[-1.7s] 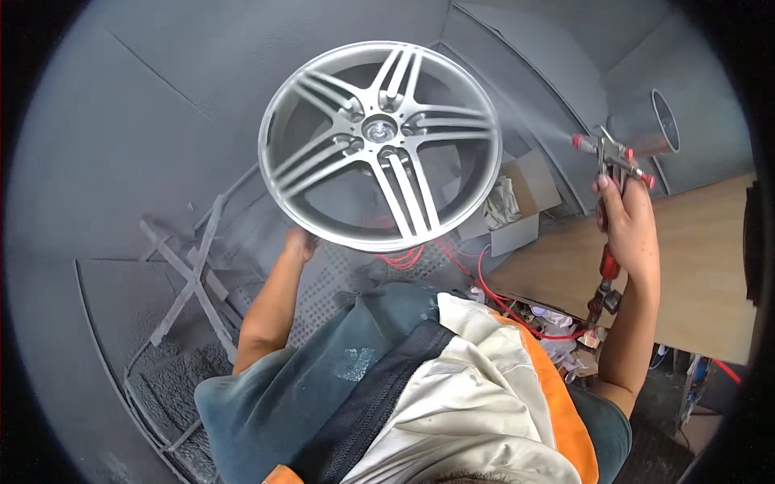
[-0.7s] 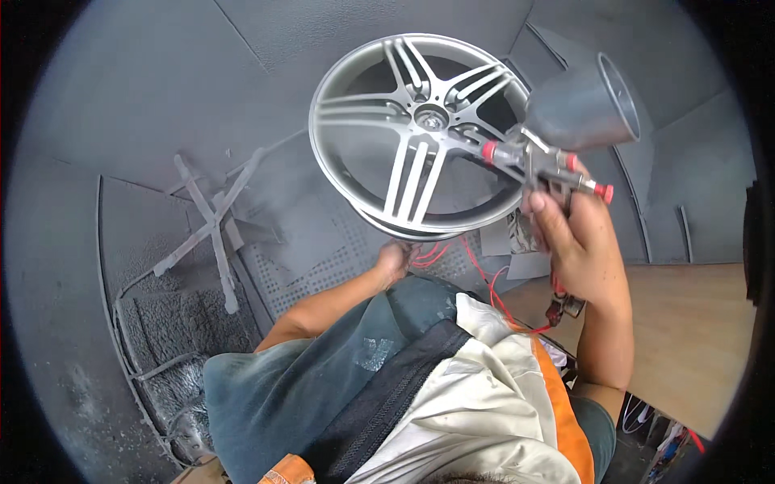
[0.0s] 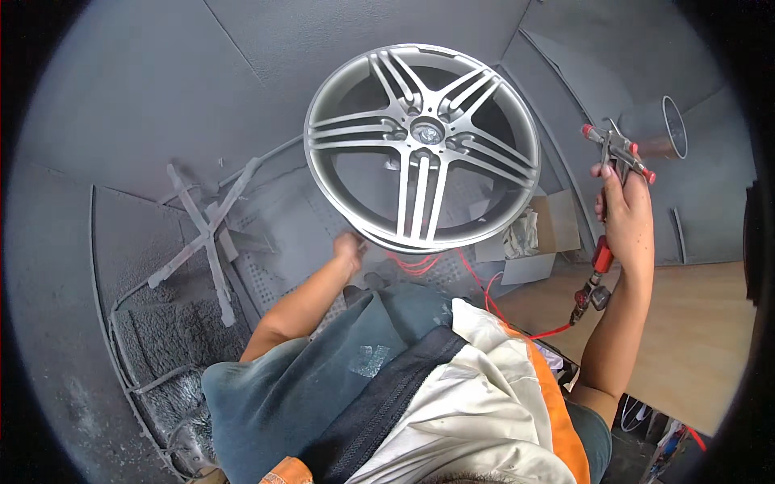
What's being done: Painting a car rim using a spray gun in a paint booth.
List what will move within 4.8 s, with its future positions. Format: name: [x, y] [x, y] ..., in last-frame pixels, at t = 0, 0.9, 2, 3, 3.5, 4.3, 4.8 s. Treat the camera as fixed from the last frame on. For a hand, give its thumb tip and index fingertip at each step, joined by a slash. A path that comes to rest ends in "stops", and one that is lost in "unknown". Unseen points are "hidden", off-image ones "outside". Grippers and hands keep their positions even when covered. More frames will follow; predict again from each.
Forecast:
silver alloy car rim: [425, 138] [418, 137] [436, 126] [423, 123] stops
spray gun with metal cup: [621, 149] [617, 116] [627, 181] [663, 180] [635, 136] [645, 149] [614, 146]
left hand: [355, 235]/[360, 229] [345, 228]/[353, 228] [418, 236]/[418, 237] [432, 242]/[436, 244] [413, 244]/[416, 248] [341, 217]/[345, 211] [385, 241]/[390, 237]
right hand: [606, 163]/[599, 177] [607, 137]/[611, 155] [626, 200]/[621, 209] [650, 198]/[645, 208] [634, 165]/[629, 185] [633, 169]/[630, 183] [610, 172]/[607, 191]

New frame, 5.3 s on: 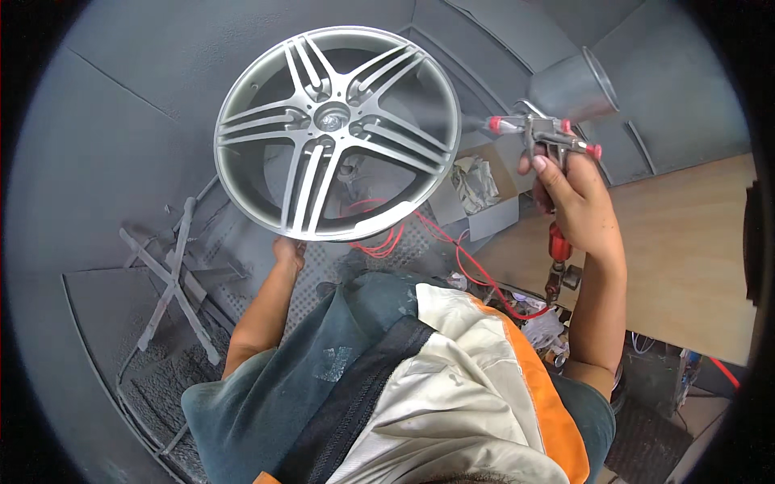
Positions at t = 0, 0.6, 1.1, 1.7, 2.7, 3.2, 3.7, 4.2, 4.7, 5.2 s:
silver alloy car rim: [333, 123] [330, 126] [324, 129] [311, 138] [306, 146] [314, 142] [312, 142] stops
spray gun with metal cup: [547, 128] [523, 159] [548, 133] [506, 162] [550, 215] [364, 336] [371, 249] [283, 336] [333, 247] [296, 298]
left hand: [292, 228]/[293, 222] [320, 243]/[329, 237] [271, 228]/[278, 224] [300, 255]/[313, 254] [284, 261]/[286, 258] [262, 240]/[267, 240] [270, 249]/[277, 249] [319, 267]/[326, 265] [283, 260]/[287, 255] [302, 265]/[308, 263]
right hand: [539, 158]/[537, 174] [518, 187]/[518, 198] [531, 160]/[536, 168] [487, 205]/[495, 216] [522, 240]/[520, 249] [366, 371]/[368, 363] [364, 294]/[378, 288] [298, 377]/[288, 346] [344, 303]/[353, 290] [309, 341]/[303, 305]

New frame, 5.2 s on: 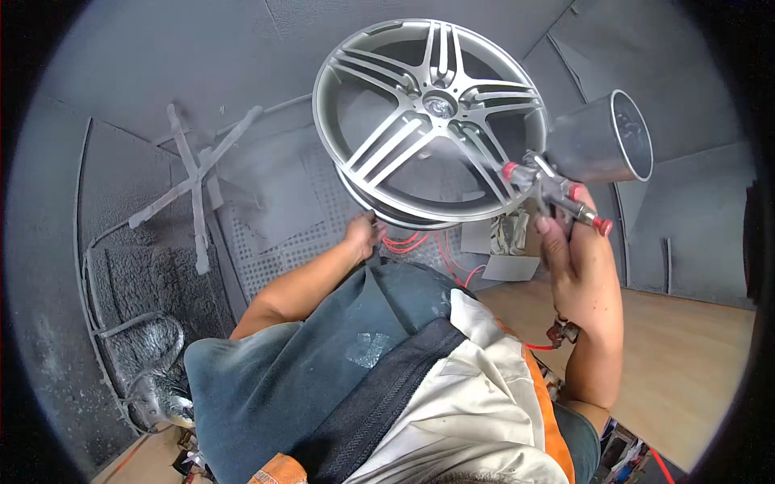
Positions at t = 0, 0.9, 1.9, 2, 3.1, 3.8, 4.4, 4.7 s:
silver alloy car rim: [436, 111] [439, 112] [437, 108] [438, 109] [433, 108] [434, 109] [425, 107] [419, 102]
spray gun with metal cup: [556, 189] [561, 201] [549, 220] [571, 209] [625, 164] [632, 193] [615, 265] [589, 293]
left hand: [372, 211]/[378, 212] [351, 193]/[358, 193] [353, 193]/[358, 192] [362, 201]/[369, 201] [338, 166]/[342, 168] [373, 221]/[378, 222] [381, 215]/[390, 219] [406, 229]/[410, 230]
right hand: [544, 225]/[546, 199] [549, 237]/[552, 210] [537, 259]/[537, 241] [554, 242]/[558, 222] [604, 191]/[595, 198] [614, 216]/[605, 225] [601, 273]/[590, 280] [576, 305]/[564, 309]

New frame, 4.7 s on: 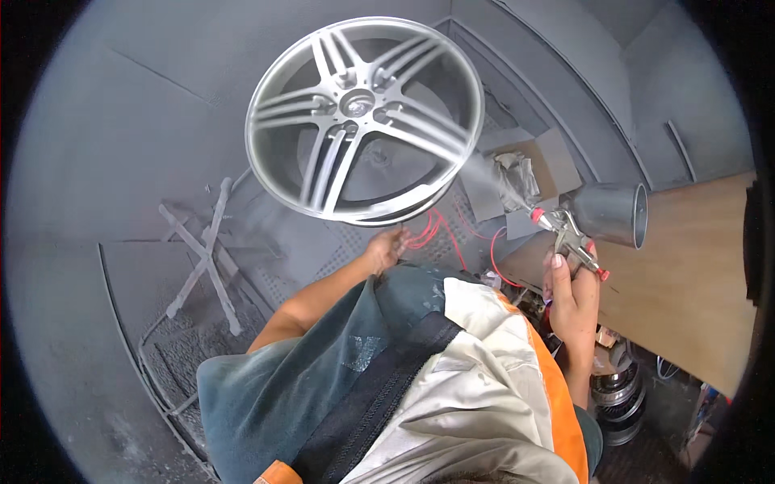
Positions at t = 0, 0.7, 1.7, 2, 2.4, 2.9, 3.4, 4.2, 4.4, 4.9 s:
silver alloy car rim: [360, 111] [357, 112] [364, 111] [371, 112] [372, 110] [373, 114] [380, 110] stops
spray gun with metal cup: [573, 236] [557, 250] [575, 239] [565, 142] outside [501, 13] outside [343, 20] [313, 66] [314, 6]
left hand: [400, 230]/[405, 229] [399, 225]/[403, 226] [398, 234]/[402, 233] [339, 223]/[346, 218] [333, 219]/[342, 214] [316, 200]/[322, 196] [344, 220]/[348, 217] [375, 230]/[379, 227] [372, 229]/[376, 227] [365, 228]/[367, 225]
right hand: [561, 254]/[552, 262] [545, 276]/[543, 261] [558, 248]/[558, 240] [553, 159]/[537, 162] [508, 2]/[505, 20] [491, 35]/[495, 54] [421, 8]/[435, 28] [346, 45]/[368, 55] [320, 91]/[336, 107] [315, 32]/[332, 46]

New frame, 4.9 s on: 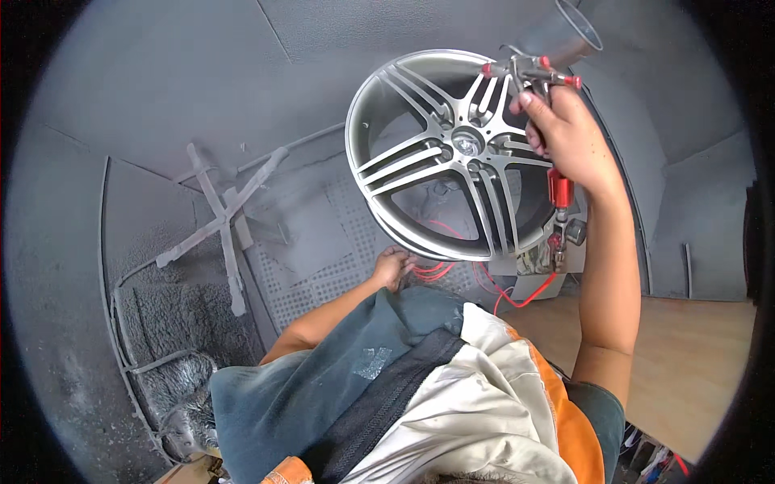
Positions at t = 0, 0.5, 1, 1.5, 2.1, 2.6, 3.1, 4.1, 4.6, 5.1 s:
spray gun with metal cup: [533, 71] [534, 75] [525, 34] [513, 56] [487, 84] [497, 50] [503, 35] [501, 55] [483, 93] [506, 54]
left hand: [405, 253]/[407, 250] [381, 229]/[382, 223] [384, 230]/[385, 227] [403, 244]/[404, 243] [402, 247]/[404, 245] [399, 247]/[403, 243] [378, 225]/[381, 224] [412, 255]/[415, 257] [404, 250]/[406, 246] [403, 254]/[404, 252]
right hand: [523, 95]/[523, 113] [526, 92]/[529, 112] [519, 51]/[521, 68] [509, 73]/[513, 91] [483, 107]/[499, 123] [488, 72]/[498, 91] [495, 58]/[499, 77] [492, 70]/[501, 89] [481, 113]/[492, 134] [498, 74]/[508, 94]

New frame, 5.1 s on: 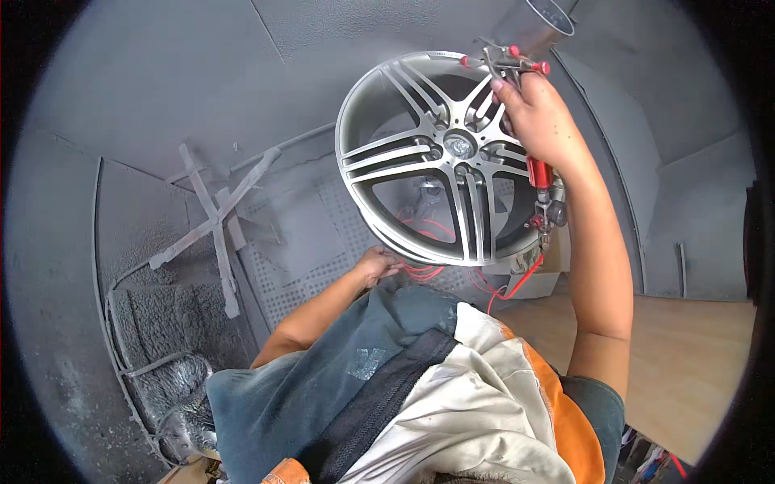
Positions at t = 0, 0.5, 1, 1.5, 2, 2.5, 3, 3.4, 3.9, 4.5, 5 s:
silver alloy car rim: [454, 150] [453, 151] [452, 151] [457, 153] [456, 150] [455, 150] [457, 150] [456, 151] [457, 146] [450, 136] [447, 134]
spray gun with metal cup: [506, 63] [517, 52] [525, 38] [507, 53] [498, 67] [465, 87] [504, 59] [513, 58] [502, 38] [464, 36] [424, 74]
left hand: [395, 256]/[396, 253] [368, 224]/[371, 222] [375, 232]/[377, 230] [397, 250]/[400, 253] [405, 256]/[407, 256] [401, 253]/[402, 250] [380, 233]/[381, 230] [379, 231]/[378, 229] [393, 240]/[392, 239] [414, 251]/[416, 251] [385, 230]/[385, 227]
right hand: [497, 84]/[506, 104] [507, 72]/[510, 92] [515, 56]/[519, 73] [499, 73]/[505, 87] [487, 87]/[503, 102] [463, 110]/[480, 124] [498, 79]/[506, 100] [505, 75]/[512, 93] [494, 51]/[499, 69] [457, 52]/[475, 64] [431, 87]/[448, 102]

